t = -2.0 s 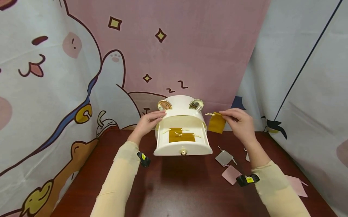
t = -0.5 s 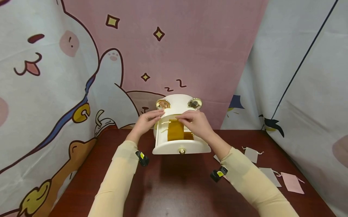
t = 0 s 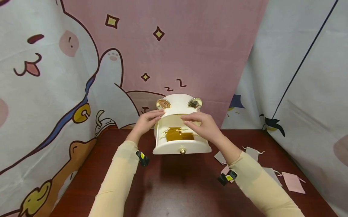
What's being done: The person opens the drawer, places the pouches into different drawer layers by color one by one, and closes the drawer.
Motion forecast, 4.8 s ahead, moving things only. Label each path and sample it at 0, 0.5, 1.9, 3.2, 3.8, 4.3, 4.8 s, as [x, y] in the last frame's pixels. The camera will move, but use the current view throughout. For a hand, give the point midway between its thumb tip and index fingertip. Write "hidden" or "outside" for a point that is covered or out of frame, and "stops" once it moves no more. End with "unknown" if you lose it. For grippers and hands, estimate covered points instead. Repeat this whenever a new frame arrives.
white arched drawer with gold knob: [182, 140] [182, 140] [182, 140] [181, 140] [180, 135] [180, 127] [179, 123]
right hand: [186, 121] [195, 131] [190, 155] [186, 155] [184, 146] [184, 133] [183, 126]

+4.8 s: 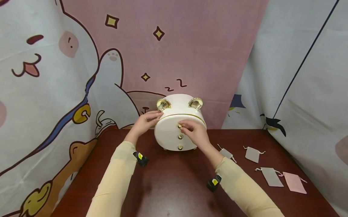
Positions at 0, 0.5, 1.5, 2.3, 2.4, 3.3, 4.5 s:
white rectangular drawer with gold knob: [180, 137] [180, 137] [180, 137] [180, 137] [180, 137] [180, 139] [182, 147]
right hand: [183, 126] [184, 125] [186, 136] [183, 138] [183, 138] [183, 142] [185, 158]

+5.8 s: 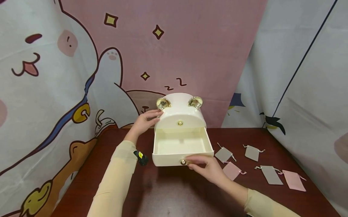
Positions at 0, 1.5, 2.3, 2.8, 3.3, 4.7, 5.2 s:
gray drawstring pouch: [271, 175] [271, 175] [271, 175] [271, 175] [271, 176] [241, 154] [228, 142]
right hand: [192, 163] [247, 155] [265, 164] [266, 167] [266, 168] [243, 145] [230, 132]

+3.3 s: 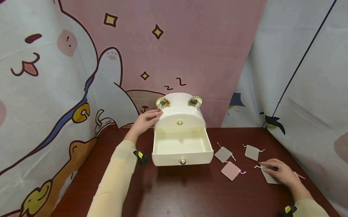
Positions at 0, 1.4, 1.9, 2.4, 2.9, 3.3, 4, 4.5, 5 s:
gray drawstring pouch: [270, 175] [241, 154] [228, 141] [213, 137] [196, 137] [187, 138] [181, 147] stops
right hand: [266, 168] [242, 144] [230, 132] [214, 127] [195, 128] [185, 127] [194, 130] [210, 133] [220, 138]

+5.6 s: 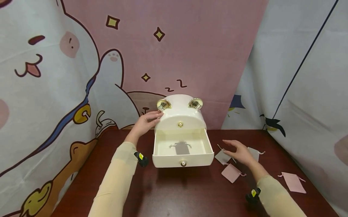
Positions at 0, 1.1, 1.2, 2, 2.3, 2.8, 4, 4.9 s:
gray drawstring pouch: [223, 157] [223, 157] [223, 157] [222, 157] [223, 156] [222, 153] [215, 129] [185, 139]
right hand: [228, 147] [229, 152] [229, 152] [230, 152] [230, 152] [231, 146] [224, 121] [190, 129]

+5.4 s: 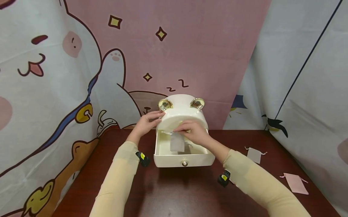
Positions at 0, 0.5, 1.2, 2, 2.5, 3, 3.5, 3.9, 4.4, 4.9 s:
gray drawstring pouch: [177, 142] [173, 144] [172, 148] stops
right hand: [180, 133] [174, 135] [182, 133] [213, 132] [226, 134] [241, 140] [254, 145] [257, 146] [256, 149] [258, 152]

